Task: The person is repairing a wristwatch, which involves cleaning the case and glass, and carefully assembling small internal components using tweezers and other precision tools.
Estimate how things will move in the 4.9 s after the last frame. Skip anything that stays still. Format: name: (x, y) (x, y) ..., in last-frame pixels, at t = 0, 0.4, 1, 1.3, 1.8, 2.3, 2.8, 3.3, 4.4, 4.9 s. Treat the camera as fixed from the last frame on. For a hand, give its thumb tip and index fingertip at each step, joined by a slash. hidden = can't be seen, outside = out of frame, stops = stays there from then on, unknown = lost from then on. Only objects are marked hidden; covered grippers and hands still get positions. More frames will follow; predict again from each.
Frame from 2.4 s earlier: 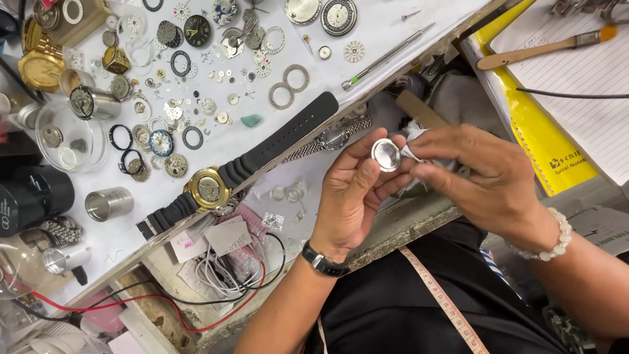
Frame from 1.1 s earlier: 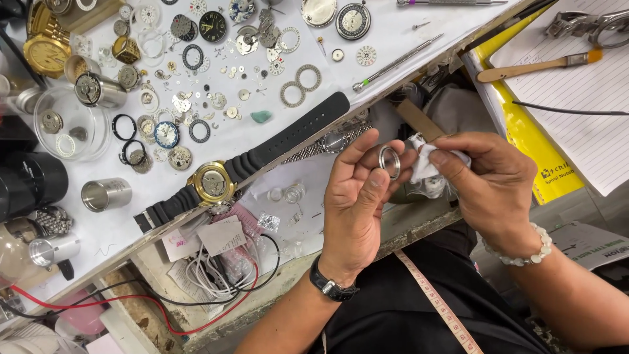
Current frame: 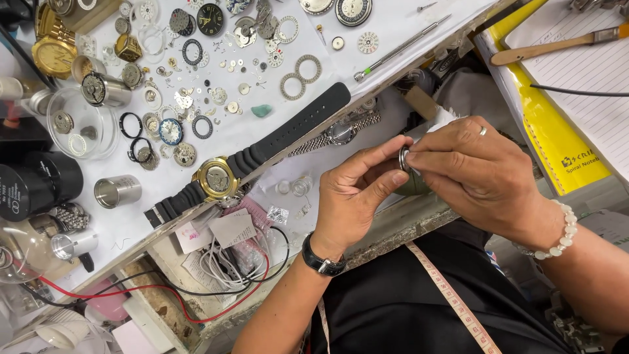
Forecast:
round steel and glass case back: (404, 158) (403, 161) (403, 164) (402, 166) (402, 164) (402, 163) (399, 162) (400, 165) (396, 159) (377, 158)
white cleaning cloth: (440, 125) (429, 149) (430, 144) (425, 141) (428, 149) (416, 153) (411, 158) (409, 162) (417, 165) (423, 145)
left hand: (405, 177)/(401, 141) (402, 178)/(400, 144) (402, 181)/(401, 149) (404, 183)/(400, 154) (403, 180)/(399, 153) (401, 181)/(399, 150) (401, 180)/(396, 149) (399, 181)/(396, 151) (397, 181)/(391, 151) (383, 174)/(372, 144)
right hand: (421, 157)/(412, 161) (410, 170)/(412, 163) (416, 174)/(428, 180) (410, 163)/(426, 171) (408, 162)/(412, 142) (407, 175)/(406, 173) (406, 176)/(406, 173) (408, 181)/(404, 175) (406, 150)/(410, 152) (416, 131)/(422, 130)

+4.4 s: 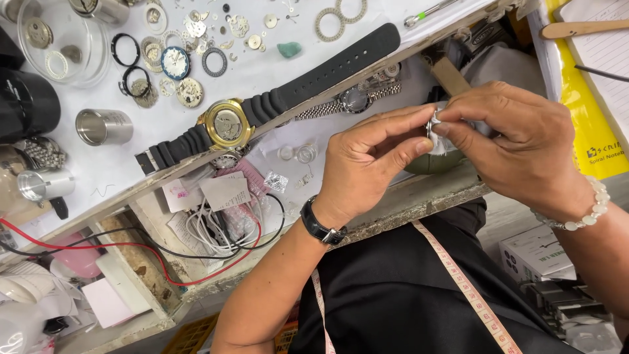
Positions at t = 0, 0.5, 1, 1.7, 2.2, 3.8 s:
round steel and glass case back: (432, 124) (413, 119) (291, 188) (328, 200) (337, 207) (224, 214)
white cleaning cloth: (447, 136) (451, 117) (472, 74) stops
green rubber air blower: (434, 160) (434, 160) (411, 159) (420, 181) (389, 226) (332, 180)
left hand: (429, 149)/(428, 114) (415, 138)/(411, 102) (272, 204)/(285, 166) (305, 208)/(334, 170) (320, 210)/(345, 182) (236, 235)/(214, 204)
right hand: (438, 118)/(444, 120) (448, 99)/(457, 98) (400, 187)/(404, 146) (432, 183)/(431, 154) (393, 208)/(408, 215) (355, 170)/(347, 158)

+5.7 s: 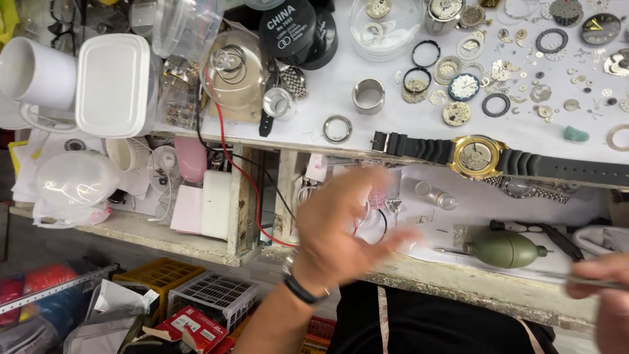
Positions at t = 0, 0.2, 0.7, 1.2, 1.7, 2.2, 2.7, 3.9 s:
precision screwdriver with green band: (598, 283) (546, 287) (567, 248) (560, 251) (625, 188) (503, 149) (502, 151) (489, 149)
left hand: (414, 231)/(387, 175) (486, 285)/(483, 273) (477, 236)/(513, 264) (507, 268)/(512, 302) (510, 210)/(468, 160) (497, 168)/(458, 137) (496, 166)/(459, 138) (475, 157)/(457, 139)
right hand: (608, 289)/(581, 263) (535, 297)/(542, 283) (568, 257)/(574, 243) (558, 261)/(560, 245) (617, 186)/(625, 172) (507, 154)/(546, 122) (503, 160)/(528, 128) (500, 163)/(514, 147)

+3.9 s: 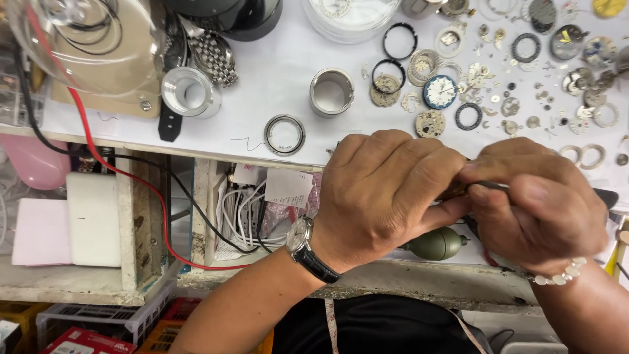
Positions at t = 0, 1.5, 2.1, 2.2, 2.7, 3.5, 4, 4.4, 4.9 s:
round steel and glass case back: (284, 135) (283, 142) (425, 261) (428, 257) (438, 175) (419, 223) (446, 261) (460, 269) (460, 275)
precision screwdriver with green band: (496, 187) (568, 250) hidden hidden hidden hidden outside stops
gold watch with black strap: (456, 185) (438, 168) (438, 168) (438, 168) (438, 168) (419, 224) (448, 264) (463, 272) (464, 279)
left hand: (485, 199)/(449, 165) (298, 167)/(278, 73) (422, 271)/(421, 217) (420, 265)/(427, 210) (436, 308)/(424, 260) (403, 234)/(403, 282) (445, 275)/(471, 289) (463, 285)/(494, 305) (465, 292)/(477, 316)
right hand: (482, 189)/(525, 186) (548, 240)/(546, 216) (422, 292)/(458, 264) (420, 282)/(456, 252) (434, 212)/(456, 153) (416, 253)/(436, 207) (438, 298)/(490, 278) (453, 300)/(500, 283) (458, 319)/(508, 291)

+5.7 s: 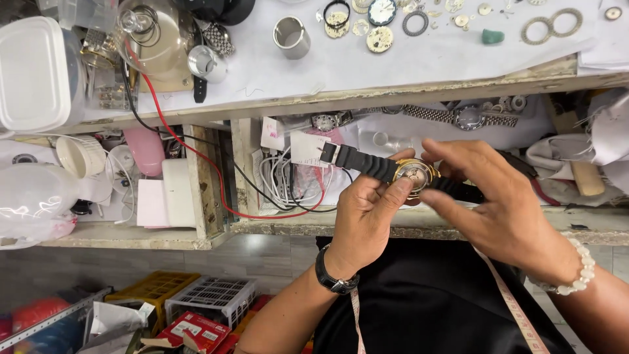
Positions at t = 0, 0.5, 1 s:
left hand: (406, 182)/(413, 160) (384, 169)/(408, 147) (398, 180)/(398, 138)
right hand: (424, 198)/(425, 143) (398, 187)/(421, 163) (412, 187)/(425, 159)

